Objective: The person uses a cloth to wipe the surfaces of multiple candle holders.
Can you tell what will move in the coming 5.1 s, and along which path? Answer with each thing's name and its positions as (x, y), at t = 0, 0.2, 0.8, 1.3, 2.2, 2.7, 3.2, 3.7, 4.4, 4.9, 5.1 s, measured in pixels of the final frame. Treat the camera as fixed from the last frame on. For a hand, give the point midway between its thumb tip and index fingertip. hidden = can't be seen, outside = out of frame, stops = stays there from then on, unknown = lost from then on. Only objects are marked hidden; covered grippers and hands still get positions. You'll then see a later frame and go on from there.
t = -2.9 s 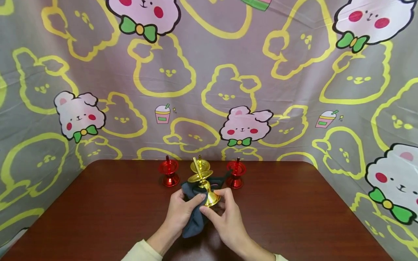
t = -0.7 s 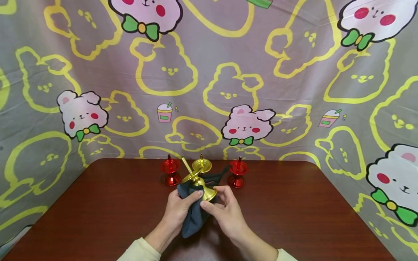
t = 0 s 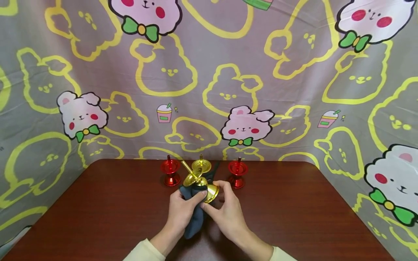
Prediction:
dark blue-gray cloth: (195, 209) (194, 211) (187, 205) (172, 203) (166, 204) (165, 203) (169, 202) (171, 203) (172, 203) (178, 199) (184, 199)
gold candle holder: (202, 184) (206, 187) (228, 184) (268, 174) (271, 177) stops
red candle holder: (237, 174) (237, 174) (237, 174) (237, 174) (237, 174) (237, 174) (237, 174) (237, 175) (238, 172) (227, 187) (220, 202)
left hand: (203, 190) (204, 194) (187, 189) (168, 185) (162, 185) (160, 183) (162, 183) (164, 184) (165, 184) (173, 182) (181, 183)
right hand: (207, 194) (206, 198) (229, 193) (268, 182) (273, 184) (282, 173) (244, 181) (236, 181) (237, 178) (225, 191) (218, 207)

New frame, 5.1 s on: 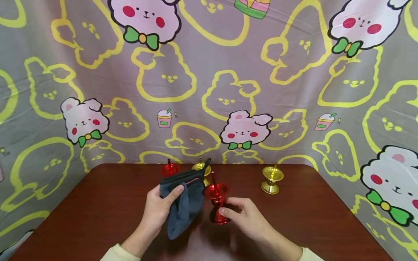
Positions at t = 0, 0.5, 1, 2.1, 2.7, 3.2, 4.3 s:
dark blue-gray cloth: (184, 201) (191, 208) (190, 209) (184, 209) (184, 211) stops
red candle holder: (218, 202) (210, 213) (208, 215) (205, 206) (205, 207) (206, 205) (206, 200)
left hand: (181, 185) (199, 203) (199, 207) (196, 198) (193, 197) (193, 197) (192, 191)
right hand: (217, 208) (212, 219) (210, 221) (217, 205) (217, 209) (218, 208) (222, 201)

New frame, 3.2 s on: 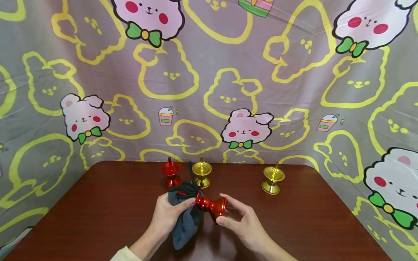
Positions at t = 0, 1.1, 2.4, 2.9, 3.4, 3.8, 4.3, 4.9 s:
right hand: (218, 207) (222, 200) (220, 201) (217, 214) (216, 214) (222, 195) (220, 203) (214, 211)

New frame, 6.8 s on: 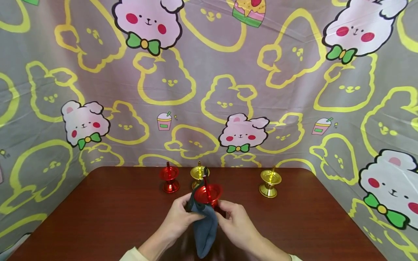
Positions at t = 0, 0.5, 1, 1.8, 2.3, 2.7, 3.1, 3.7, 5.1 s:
dark blue-gray cloth: (204, 223) (208, 223) (205, 223) (194, 217) (194, 217) (198, 219) (200, 215) (200, 210) (196, 211)
red candle holder: (212, 203) (215, 203) (213, 204) (200, 200) (199, 200) (204, 201) (204, 199) (206, 193) (205, 198)
left hand: (208, 208) (208, 208) (208, 208) (198, 201) (196, 201) (201, 201) (203, 199) (202, 196) (204, 196)
right hand: (208, 211) (221, 201) (217, 196) (206, 206) (211, 215) (212, 217) (211, 215) (208, 214) (214, 211)

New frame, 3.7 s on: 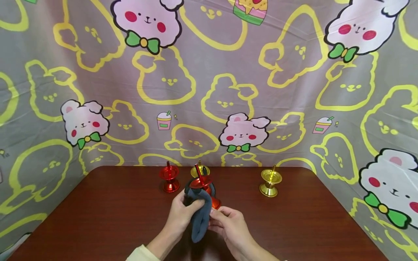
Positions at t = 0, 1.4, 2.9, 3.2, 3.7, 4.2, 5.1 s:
right hand: (209, 214) (215, 211) (213, 206) (216, 208) (218, 207) (213, 208) (218, 208)

